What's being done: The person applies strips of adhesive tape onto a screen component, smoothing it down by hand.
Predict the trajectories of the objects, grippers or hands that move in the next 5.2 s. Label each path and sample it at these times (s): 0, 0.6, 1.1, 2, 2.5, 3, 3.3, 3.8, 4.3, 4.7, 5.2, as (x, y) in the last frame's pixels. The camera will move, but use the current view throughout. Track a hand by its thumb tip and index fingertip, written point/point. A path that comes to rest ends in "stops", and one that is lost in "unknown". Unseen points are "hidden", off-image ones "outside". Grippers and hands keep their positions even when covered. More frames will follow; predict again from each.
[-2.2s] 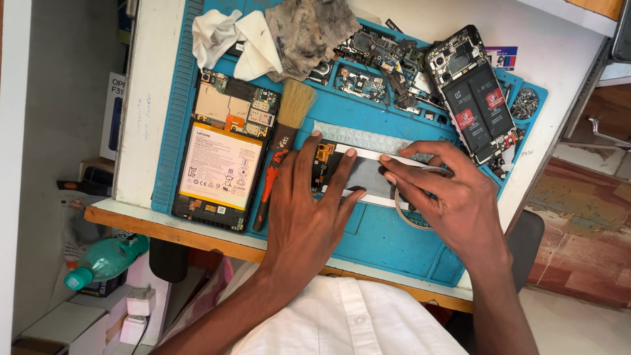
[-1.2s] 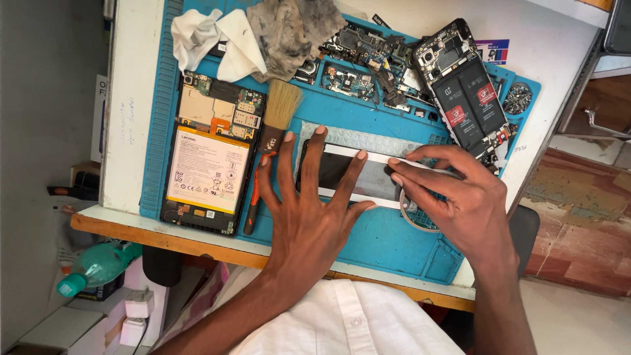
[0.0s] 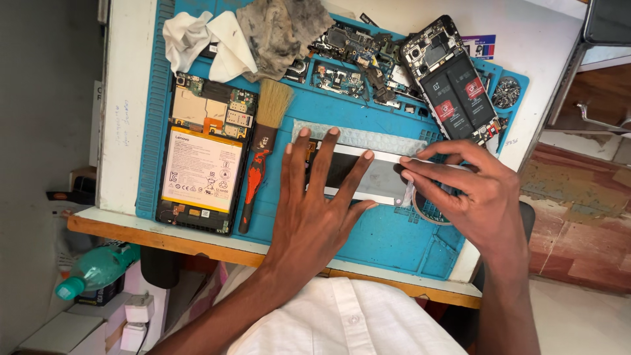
roll of white adhesive tape: (440, 195) (440, 195) (447, 195) (449, 198) (444, 202) (450, 205) (450, 207) (450, 210) (490, 230) (429, 240) (380, 225)
left hand: (370, 206)/(372, 152) (374, 204)/(372, 150) (387, 203)/(394, 152) (413, 164)/(395, 188) (414, 161)/(395, 185) (411, 160)/(398, 180) (413, 158)/(401, 178) (413, 158)/(400, 177) (414, 160)/(400, 176) (391, 219)/(386, 228) (339, 210)/(335, 213)
right hand: (408, 177)/(406, 155) (409, 177)/(404, 155) (415, 176)/(411, 156) (428, 171)/(432, 152) (420, 179)/(425, 164) (426, 173)/(432, 157) (427, 175)/(433, 160) (428, 177)/(433, 162) (466, 199)/(471, 179) (400, 236)/(400, 214) (357, 217)/(358, 190)

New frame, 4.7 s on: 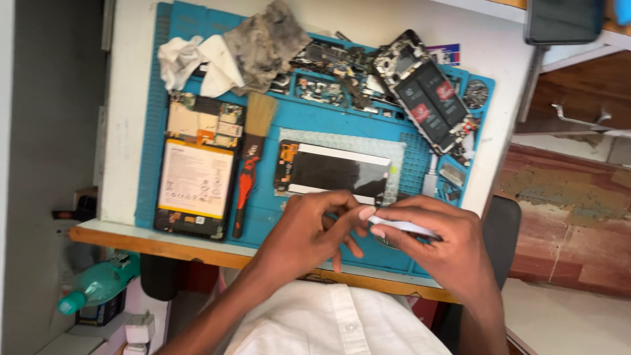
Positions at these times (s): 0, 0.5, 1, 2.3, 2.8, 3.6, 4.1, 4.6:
roll of white adhesive tape: (406, 233) (360, 221) (340, 196) (349, 199) stops
left hand: (368, 214)/(367, 224) (321, 209)/(319, 213) (288, 170)/(292, 179) (289, 201)/(276, 168) (288, 199)/(277, 168) (294, 203)/(293, 178) (293, 201)/(290, 177) (292, 202)/(286, 175)
right hand: (380, 231)/(379, 210) (339, 215)/(338, 190) (323, 185)/(322, 162) (324, 177)/(319, 156) (321, 179)/(316, 157) (323, 177)/(318, 154) (324, 173)/(320, 149) (325, 171)/(321, 148)

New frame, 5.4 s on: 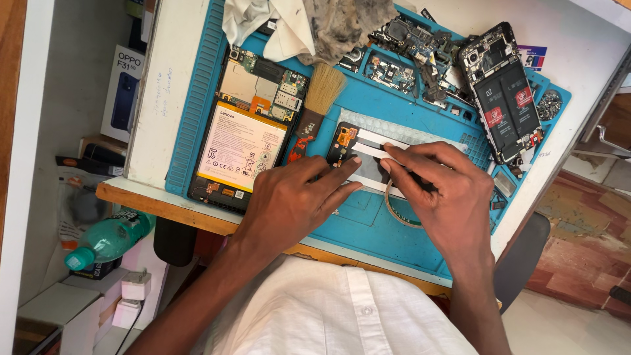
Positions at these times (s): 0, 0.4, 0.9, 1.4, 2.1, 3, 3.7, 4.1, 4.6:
roll of white adhesive tape: (412, 198) (411, 197) (411, 196) (411, 197) (434, 197) (439, 199) (439, 202) (439, 203) (477, 207)
left hand: (354, 193)/(356, 162) (353, 191)/(355, 160) (354, 186)/(354, 158) (351, 179)/(353, 149) (363, 187)/(358, 142) (358, 192)/(359, 142) (363, 194)/(363, 141) (377, 197)/(377, 151) (369, 190)/(369, 145)
right hand: (389, 163)/(389, 144) (388, 163)/(389, 142) (387, 160)/(391, 141) (387, 161)/(389, 142) (400, 179)/(405, 156) (404, 183)/(408, 160) (404, 183)/(408, 160) (405, 182)/(408, 158) (440, 195)/(438, 170)

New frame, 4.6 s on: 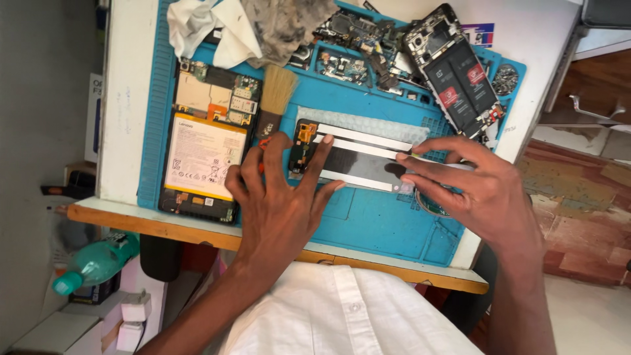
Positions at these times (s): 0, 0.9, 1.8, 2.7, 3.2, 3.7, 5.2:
roll of white adhesive tape: (442, 190) (448, 193) (454, 204) (449, 211) (441, 219) (460, 254) (374, 216)
left hand: (337, 185)/(329, 140) (378, 186)/(363, 185) (411, 163)/(400, 179) (409, 163)/(398, 175) (409, 162)/(401, 174) (411, 160)/(402, 174) (324, 203)/(315, 213)
right hand: (407, 183)/(400, 157) (418, 166)/(423, 136) (434, 168)/(436, 162) (432, 171)/(433, 168) (427, 177)/(427, 173) (440, 209)/(436, 202) (356, 214)/(356, 188)

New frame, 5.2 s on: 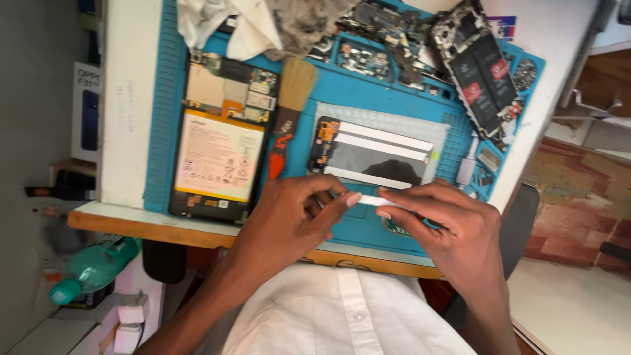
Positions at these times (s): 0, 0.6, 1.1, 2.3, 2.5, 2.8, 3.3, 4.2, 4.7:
roll of white adhesive tape: (406, 217) (404, 201) (400, 201) (412, 205) (415, 208) (416, 209) (419, 211) (441, 211) (448, 211)
left hand: (354, 203)/(342, 213) (284, 152)/(279, 130) (324, 193)/(323, 175) (342, 197)/(340, 154) (344, 198)/(341, 154) (340, 199)/(340, 156) (352, 203)/(355, 159) (339, 199)/(351, 156) (336, 198)/(345, 154)
right hand: (386, 215)/(387, 188) (385, 180)/(387, 157) (378, 177)/(377, 153) (383, 197)/(379, 168) (384, 196)/(380, 170) (385, 195)/(380, 169) (392, 196)/(385, 173) (406, 196)/(402, 176) (414, 195)/(408, 176)

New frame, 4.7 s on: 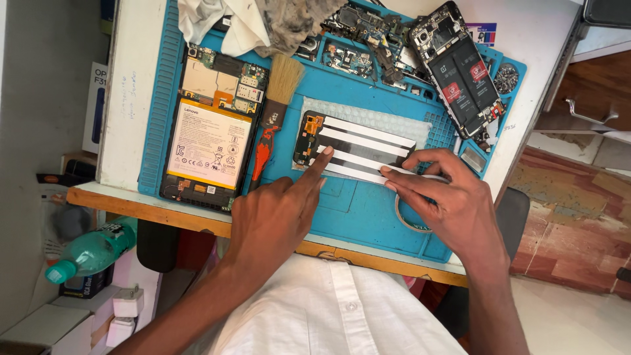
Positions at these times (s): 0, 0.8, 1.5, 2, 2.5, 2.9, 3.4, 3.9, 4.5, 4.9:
roll of white adhesive tape: (423, 204) (426, 211) (428, 216) (430, 214) (429, 218) (428, 234) (441, 221) (425, 229) (415, 218) (403, 229)
left hand: (316, 192)/(324, 148) (352, 184)/(350, 158) (402, 180)/(371, 203) (409, 180)/(390, 201) (407, 178)/(394, 196) (405, 177)/(394, 192) (411, 220)/(410, 188) (387, 231)/(427, 200) (406, 265)/(432, 225) (384, 251)/(413, 227)
right hand: (392, 190)/(385, 170) (419, 182)/(420, 170) (412, 186)/(417, 179) (415, 182)/(420, 175) (417, 185)/(418, 178) (420, 196)/(417, 192) (436, 215)/(433, 199) (424, 246)/(462, 183) (419, 243)/(427, 169) (413, 247)/(403, 184)

